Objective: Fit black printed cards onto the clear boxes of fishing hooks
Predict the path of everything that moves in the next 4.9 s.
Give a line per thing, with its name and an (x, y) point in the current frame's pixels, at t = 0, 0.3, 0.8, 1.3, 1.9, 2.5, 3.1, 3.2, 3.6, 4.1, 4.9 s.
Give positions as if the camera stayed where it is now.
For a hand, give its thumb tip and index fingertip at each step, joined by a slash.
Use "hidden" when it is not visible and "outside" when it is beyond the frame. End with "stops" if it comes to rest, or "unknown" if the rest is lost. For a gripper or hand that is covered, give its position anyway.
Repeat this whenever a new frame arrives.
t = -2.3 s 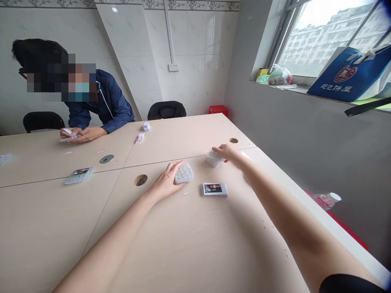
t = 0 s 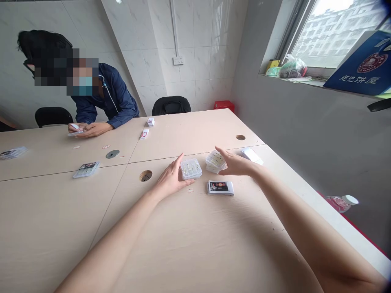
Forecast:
clear box of fishing hooks: (191, 167) (193, 167) (193, 161) (197, 158) (196, 159) (193, 175) (198, 223) (200, 224) (203, 211) (198, 206) (197, 201)
short stack of clear hook boxes: (191, 173) (194, 172) (193, 167) (197, 164) stops
left hand: (194, 180)/(183, 153) (197, 177)/(186, 155) (194, 164)/(191, 157) (196, 157)/(194, 152) (195, 164)/(196, 154) (194, 188)/(184, 155) (178, 219)/(190, 198) (180, 222)/(193, 203) (189, 221)/(197, 194) (186, 216)/(195, 188) (183, 207)/(193, 187)
right hand: (219, 169)/(215, 149) (214, 171)/(216, 149) (207, 171)/(216, 151) (211, 162)/(215, 149) (217, 164)/(214, 153) (227, 171)/(221, 166) (217, 213)/(210, 218) (215, 213)/(208, 217) (215, 203)/(213, 208) (211, 197)/(208, 203) (210, 193)/(209, 201)

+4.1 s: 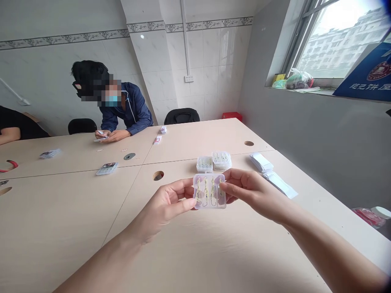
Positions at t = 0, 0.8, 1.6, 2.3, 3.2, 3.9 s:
left hand: (199, 200)/(206, 177) (196, 191)/(204, 176) (194, 188)/(203, 175) (195, 189)/(202, 174) (195, 188)/(203, 175) (183, 180)/(194, 182)

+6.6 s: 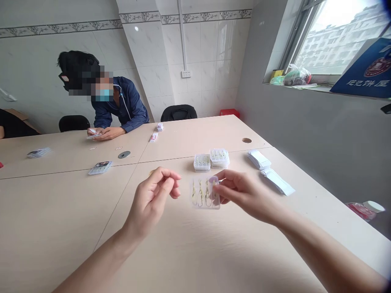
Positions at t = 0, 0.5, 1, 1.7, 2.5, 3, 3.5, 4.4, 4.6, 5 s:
clear box of fishing hooks: (206, 193) (204, 216) stops
black printed card with white border: hidden (226, 185) (226, 185) (226, 185) (225, 185) (226, 184) (226, 184) (224, 186) (222, 182) (210, 186)
left hand: (173, 178)/(179, 180) (200, 212)/(199, 198) (199, 232)/(208, 194) (203, 232)/(209, 194) (203, 221)/(208, 190) (201, 211)/(205, 187) (199, 202)/(201, 188) (198, 201)/(202, 189) (200, 201)/(203, 191) (197, 193)/(199, 190)
right hand: (215, 186)/(212, 188) (217, 210)/(212, 208) (228, 192)/(224, 183) (227, 193)/(220, 183) (229, 189)/(223, 186) (228, 188)/(223, 184) (228, 188)/(223, 183) (228, 182)/(227, 190) (226, 177)/(220, 181) (217, 183)/(209, 184)

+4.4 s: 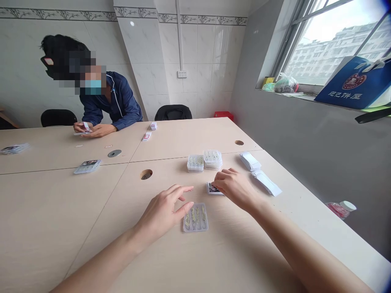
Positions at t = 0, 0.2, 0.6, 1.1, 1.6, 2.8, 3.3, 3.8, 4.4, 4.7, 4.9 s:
black printed card with white border: (216, 187) (214, 183) (203, 186) (201, 190) (191, 181) (194, 182) (202, 182) (197, 182) (190, 183) (188, 187) (188, 189)
left hand: (191, 202)/(195, 190) (192, 202)/(195, 192) (190, 193)/(192, 191) (195, 202)/(193, 182) (181, 184)/(185, 178) (185, 186)/(186, 183) (186, 190)/(185, 198) (187, 194)/(184, 203) (189, 194)/(188, 202) (188, 196)/(189, 202) (190, 198)/(190, 204)
right hand: (221, 183)/(219, 191) (219, 178)/(212, 182) (210, 184)/(201, 185) (208, 186)/(198, 190) (209, 195)/(204, 183) (217, 179)/(214, 185) (208, 175)/(207, 181) (199, 192)/(194, 193) (196, 194)/(194, 198) (196, 197)/(195, 199) (197, 199)/(197, 203)

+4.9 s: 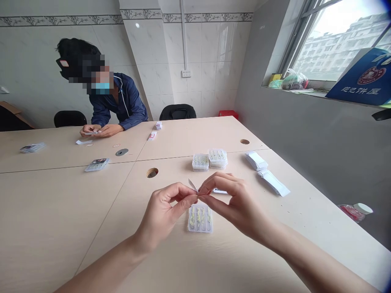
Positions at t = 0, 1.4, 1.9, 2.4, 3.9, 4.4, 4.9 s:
black printed card with white border: (194, 186) (201, 188) (204, 189) (205, 189) (196, 185) (196, 185) (198, 182)
left hand: (197, 195)/(196, 202) (200, 200)/(200, 206) (201, 201)/(201, 210) (200, 198)/(199, 205) (198, 196)/(196, 205) (197, 195)/(195, 202) (193, 192)/(193, 198)
right hand: (204, 197)/(203, 201) (207, 199)/(205, 205) (208, 199)/(209, 208) (213, 193)/(220, 205) (207, 195)/(204, 198) (207, 198)/(200, 201) (206, 198)/(200, 203)

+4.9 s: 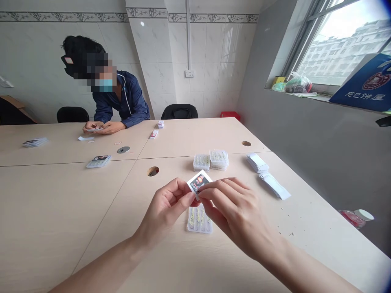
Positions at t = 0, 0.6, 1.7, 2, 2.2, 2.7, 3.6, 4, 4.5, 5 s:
left hand: (195, 192)/(194, 198) (197, 194)/(196, 199) (195, 194)/(193, 202) (196, 196)/(193, 204) (197, 199)/(194, 207) (196, 196)/(194, 205) (196, 194)/(195, 201) (196, 192)/(194, 198) (198, 195)/(196, 200) (196, 193)/(193, 202)

